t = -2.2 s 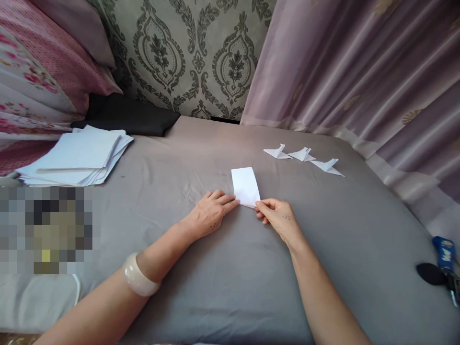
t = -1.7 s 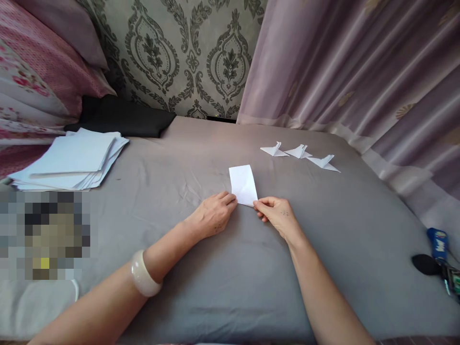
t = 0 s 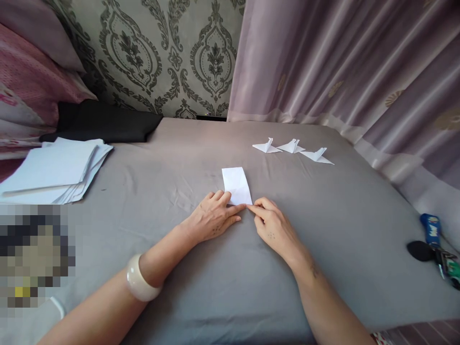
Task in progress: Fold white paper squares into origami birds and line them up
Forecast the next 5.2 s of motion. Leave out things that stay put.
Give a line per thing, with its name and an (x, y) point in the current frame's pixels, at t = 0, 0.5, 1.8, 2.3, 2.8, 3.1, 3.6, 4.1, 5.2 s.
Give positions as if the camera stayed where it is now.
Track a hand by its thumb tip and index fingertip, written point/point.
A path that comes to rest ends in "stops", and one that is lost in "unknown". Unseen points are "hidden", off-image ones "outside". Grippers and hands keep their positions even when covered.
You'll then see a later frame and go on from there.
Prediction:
folded white paper square: (236, 186) (237, 187) (232, 183) (228, 181) (228, 181) (229, 181) (229, 182) (228, 184) (234, 187)
left hand: (240, 218)/(245, 204) (230, 213)/(231, 207) (217, 198)/(224, 200) (216, 184)/(218, 192) (214, 189)/(223, 187) (214, 188)/(223, 184) (212, 189)/(226, 187) (210, 200)/(225, 200) (216, 208)/(233, 206)
right hand: (259, 213)/(244, 207) (257, 214)/(243, 207) (230, 199)/(234, 201) (226, 200)/(234, 201) (226, 199)/(234, 200) (227, 199)/(234, 199) (223, 201)/(232, 200) (226, 201)/(232, 200) (255, 203)/(251, 201)

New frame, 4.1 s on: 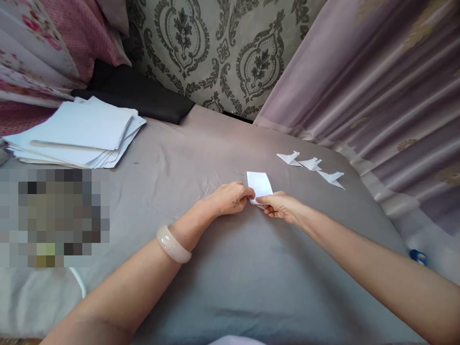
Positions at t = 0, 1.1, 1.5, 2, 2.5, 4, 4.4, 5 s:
folded white paper square: (260, 187) (264, 191) (264, 189) (264, 189) (264, 189) (260, 194) (262, 198) (263, 201)
left hand: (242, 198)/(254, 202) (245, 207)/(259, 208) (244, 201)/(252, 207) (245, 202)/(253, 205) (253, 200)/(249, 196) (270, 218)/(265, 213) (269, 216)/(266, 216) (260, 220)/(261, 222)
right hand: (254, 202)/(260, 203) (282, 210)/(275, 207) (266, 219)/(262, 207) (265, 219)/(262, 206) (265, 219)/(262, 207) (280, 210)/(269, 205) (285, 221)/(271, 211) (289, 221)/(278, 216)

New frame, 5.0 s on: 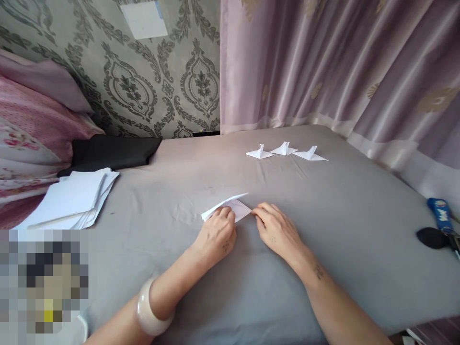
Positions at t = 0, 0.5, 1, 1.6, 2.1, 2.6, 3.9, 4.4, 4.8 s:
folded white paper square: (230, 206) (229, 206) (228, 203) (229, 202) (231, 199) (229, 199) (229, 200) (229, 199) (225, 197)
left hand: (231, 226)/(233, 228) (225, 226)/(228, 231) (228, 222)/(228, 220) (237, 214)/(234, 220) (240, 210)/(235, 217) (240, 209)/(235, 216) (240, 210)/(235, 216) (239, 211)/(236, 216) (227, 211)/(226, 215)
right hand: (260, 217)/(251, 215) (255, 217)/(247, 215) (249, 215)/(243, 214) (251, 216)/(247, 217) (260, 215)/(255, 216) (266, 227)/(248, 219) (266, 223)/(253, 221) (255, 224)/(240, 216) (246, 226)/(240, 217)

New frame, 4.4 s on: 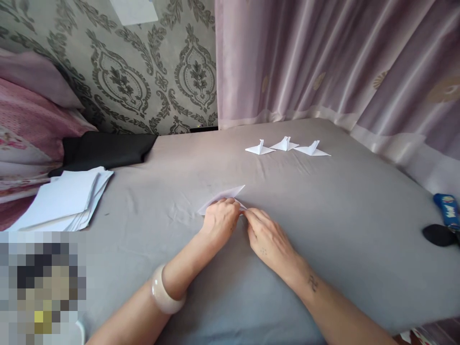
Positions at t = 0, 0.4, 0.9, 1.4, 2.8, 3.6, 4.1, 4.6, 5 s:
folded white paper square: (227, 197) (223, 196) (223, 194) (225, 195) (231, 191) (224, 194) (219, 197) stops
left hand: (238, 210)/(235, 215) (226, 211)/(225, 215) (217, 212)/(222, 205) (216, 207)/(214, 216) (236, 208)/(249, 212) (217, 215)/(237, 202) (210, 216)/(209, 220) (212, 213)/(209, 221) (209, 218)/(207, 221)
right hand: (255, 223)/(240, 216) (245, 226)/(240, 216) (239, 228)/(237, 212) (235, 229)/(234, 211) (234, 234)/(232, 218) (233, 233)/(230, 216) stops

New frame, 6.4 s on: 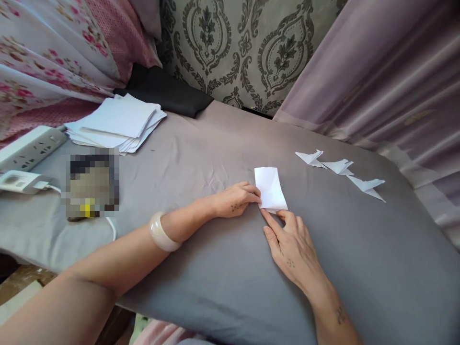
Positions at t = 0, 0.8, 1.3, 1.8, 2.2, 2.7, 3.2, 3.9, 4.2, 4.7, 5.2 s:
left hand: (247, 200)/(263, 207) (246, 205)/(261, 211) (248, 206)/(261, 212) (250, 207)/(263, 212) (250, 207)/(263, 212) (253, 210)/(264, 215) (256, 211)/(268, 214) (261, 213)/(269, 215) (259, 212)/(271, 213) (258, 212)/(267, 216) (254, 209)/(273, 216)
right hand: (269, 228)/(263, 210) (268, 230)/(263, 212) (291, 216)/(285, 206) (284, 214)/(284, 216) (282, 211)/(284, 216) (279, 214)/(282, 218) (281, 214)/(284, 219) (283, 219)/(287, 222) (285, 219)/(293, 222) (281, 220)/(285, 222) (281, 221)/(288, 225)

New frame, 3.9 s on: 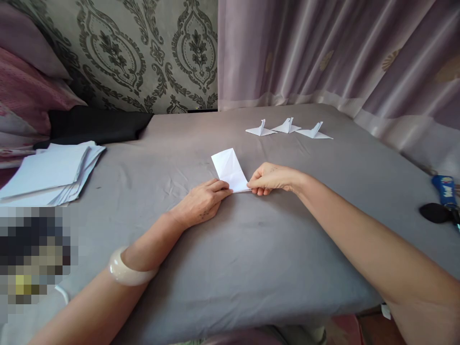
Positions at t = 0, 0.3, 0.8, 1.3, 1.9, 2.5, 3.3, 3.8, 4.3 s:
folded white paper square: (230, 171) (231, 171) (230, 171) (231, 171) (232, 170) (232, 170) (229, 171) (228, 171) (215, 172)
left hand: (223, 195)/(235, 194) (222, 195)/(235, 191) (221, 195)/(234, 195) (220, 195)/(240, 192) (221, 195)/(247, 192) (231, 199)/(253, 190) (214, 199)/(223, 197) (199, 192)/(209, 198) (213, 195)/(223, 183)
right hand: (248, 191)/(252, 192) (250, 190)/(255, 189) (248, 193)/(250, 193) (249, 194)/(254, 194) (255, 184)/(262, 191) (255, 185)/(260, 192) (236, 204)/(231, 192) (248, 184)/(248, 179) (248, 185)/(237, 185)

